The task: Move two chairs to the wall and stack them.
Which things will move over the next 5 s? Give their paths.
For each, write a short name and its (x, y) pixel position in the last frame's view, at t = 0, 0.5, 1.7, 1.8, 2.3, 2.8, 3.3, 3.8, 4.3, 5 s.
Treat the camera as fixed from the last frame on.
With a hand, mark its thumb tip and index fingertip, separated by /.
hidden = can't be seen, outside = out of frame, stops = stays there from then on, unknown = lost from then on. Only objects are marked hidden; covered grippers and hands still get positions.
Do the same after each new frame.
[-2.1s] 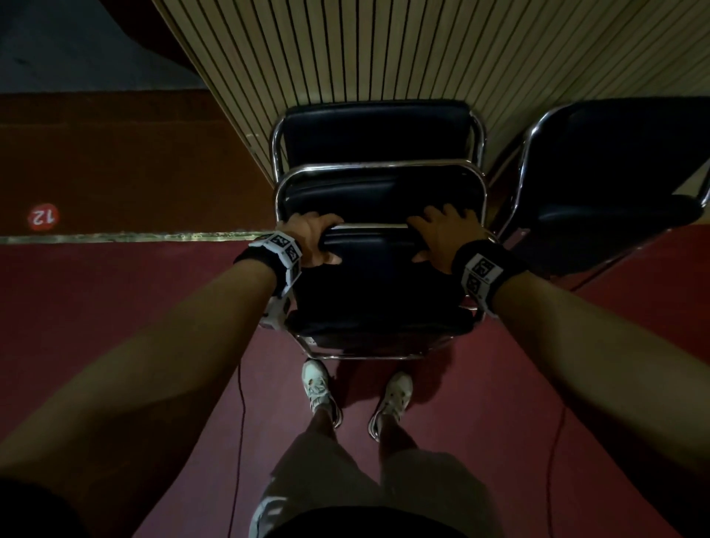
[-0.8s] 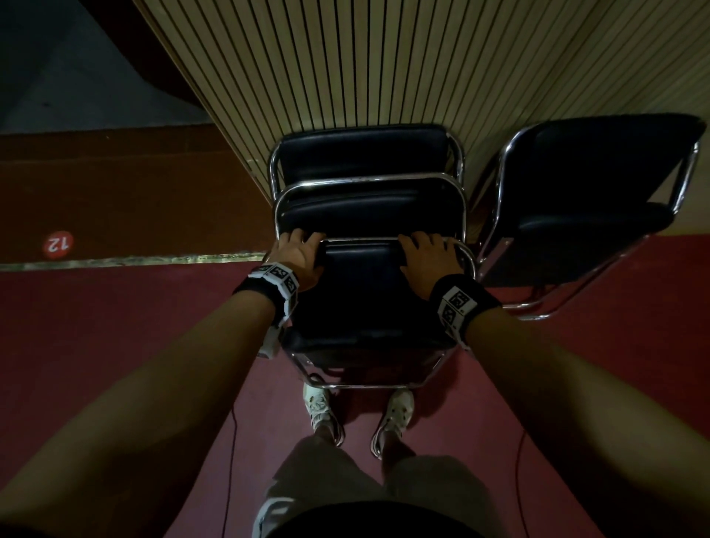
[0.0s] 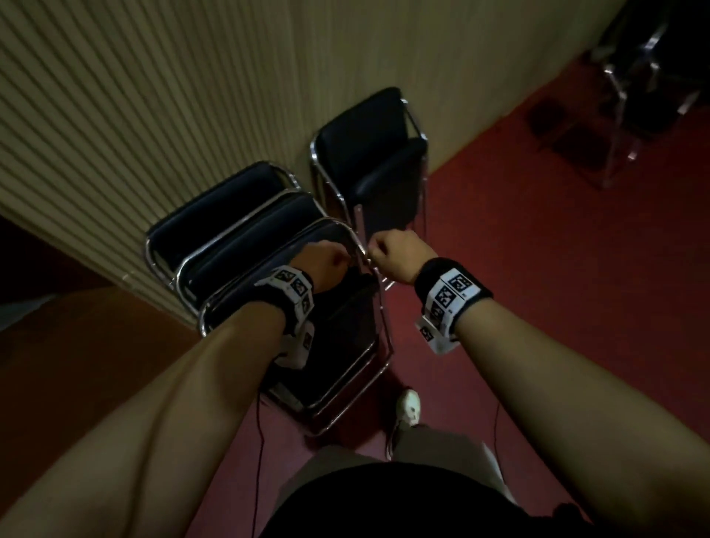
left hand: (344, 262)/(348, 266) (602, 362)/(610, 379) outside outside outside outside outside outside outside outside
right hand: (370, 248)/(374, 260) (657, 374)/(647, 385) outside outside outside outside outside outside outside outside

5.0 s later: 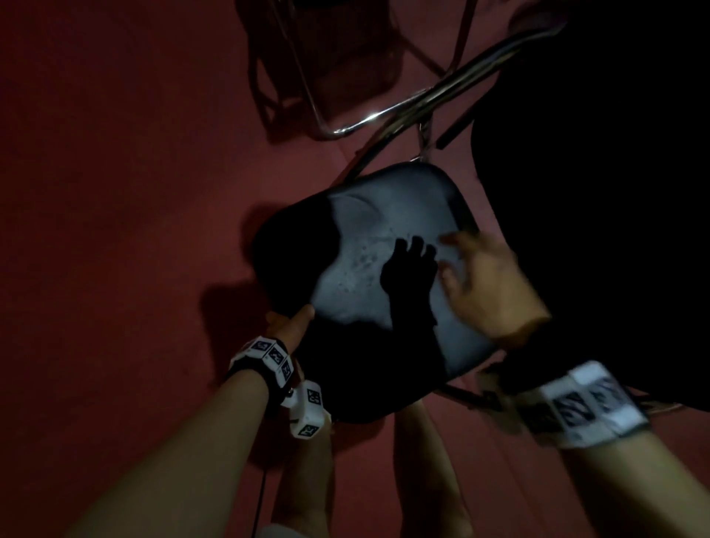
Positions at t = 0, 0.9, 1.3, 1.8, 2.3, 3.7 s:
black folding chair with torn seat edge: (455, 266) (481, 259) (498, 253) (507, 255) (516, 261) (497, 263)
left hand: (312, 301)/(271, 311) (310, 303)/(272, 318) (317, 307)/(297, 319) (316, 315)/(293, 326) (324, 317)/(303, 328) (400, 321)/(361, 303)
right hand: (443, 263)/(442, 245) outside outside outside outside (625, 368)/(656, 223)

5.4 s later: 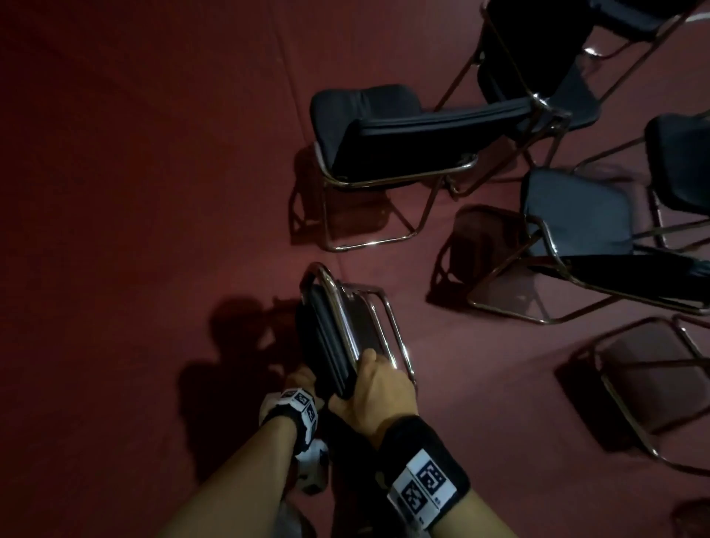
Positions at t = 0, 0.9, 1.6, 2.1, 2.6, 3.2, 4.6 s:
black folding chair with torn seat edge: (346, 349) outside outside outside outside hidden hidden
left hand: (320, 385)/(303, 371) (48, 526)/(3, 499) outside outside outside unknown
right hand: (328, 392)/(361, 367) outside/(151, 483) outside outside outside unknown

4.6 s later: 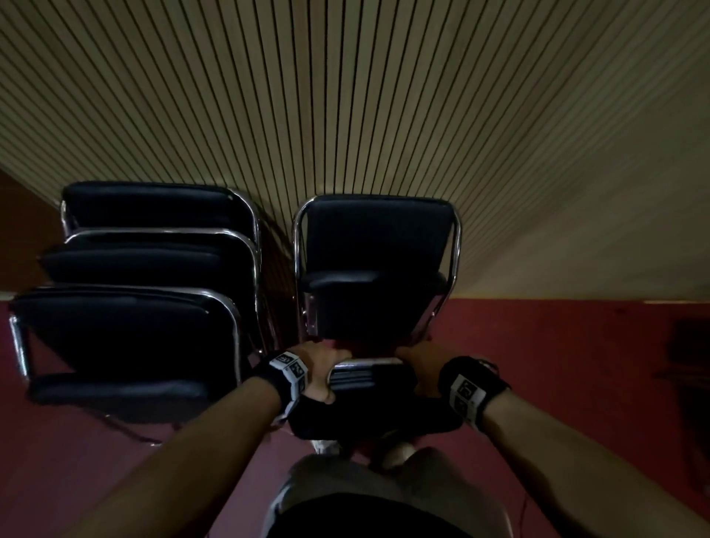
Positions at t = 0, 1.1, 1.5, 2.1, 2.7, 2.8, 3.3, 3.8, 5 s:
black folding chair with torn seat edge: (372, 402) (378, 310) (376, 309) (384, 313) (388, 299) (387, 298) (384, 300) (387, 309) (380, 306)
left hand: (332, 399)/(346, 371) (355, 256)/(346, 231) (356, 256)/(348, 231) (356, 259)/(348, 235) (364, 263)/(351, 227) (365, 262)/(350, 232) (361, 261)/(352, 241) (359, 267)/(357, 250) (351, 260)/(355, 241)
right hand: (412, 390)/(402, 365) (410, 259)/(416, 233) (410, 261)/(414, 233) (406, 350)/(412, 357) (398, 314)/(411, 323) (397, 315)/(411, 324) (394, 322)/(400, 298) (402, 327)/(395, 318) (394, 323)/(389, 308)

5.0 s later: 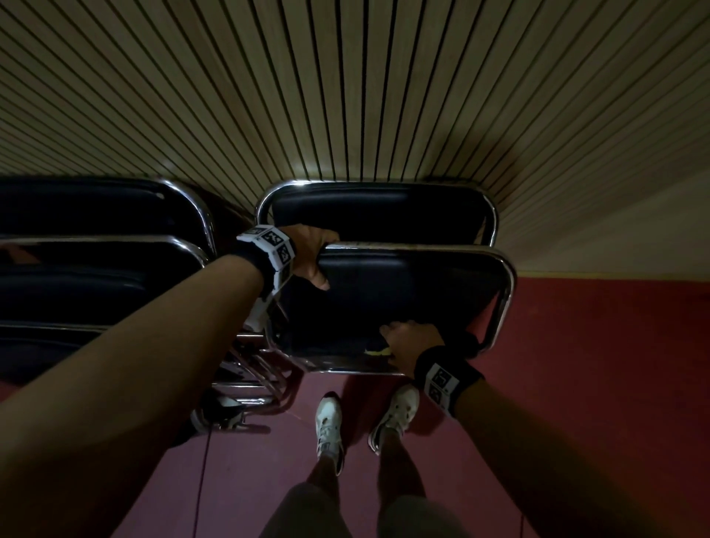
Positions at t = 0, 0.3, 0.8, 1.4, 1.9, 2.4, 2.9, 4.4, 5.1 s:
black folding chair with torn seat edge: (383, 311) (379, 308) (388, 324) (388, 324) (388, 324) hidden hidden hidden hidden
left hand: (325, 285)/(335, 252) (332, 294)/(337, 231) (360, 283)/(376, 278) outside outside unknown
right hand: (390, 356)/(386, 331) (393, 364)/(386, 315) (429, 351)/(432, 325) outside outside unknown

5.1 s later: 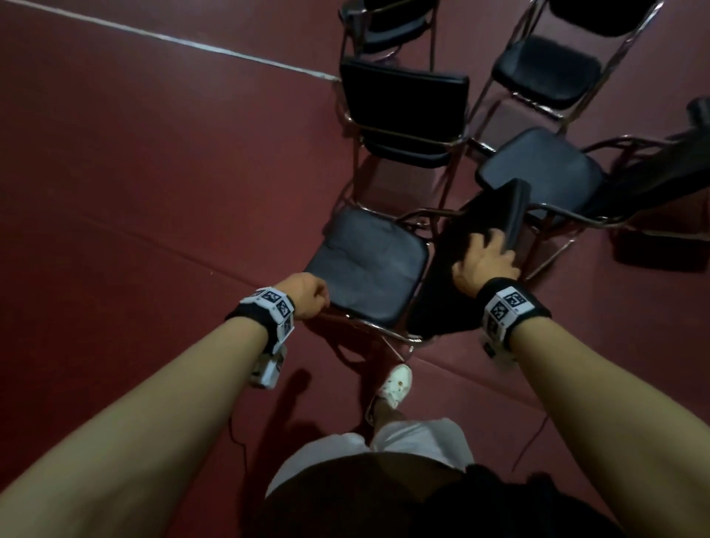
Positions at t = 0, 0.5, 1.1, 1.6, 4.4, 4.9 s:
black folding chair with chrome frame: (413, 272) (405, 280) (404, 277) (391, 271) (392, 268) (416, 285)
left hand: (320, 301)/(325, 308) (313, 216)/(312, 222) (328, 193)/(323, 195) (369, 206)/(366, 212) unknown
right hand: (456, 268)/(474, 248) (473, 235)/(524, 216) (458, 215)/(485, 208) (427, 202)/(451, 192) (332, 212)/(358, 181) (361, 222)/(389, 196)

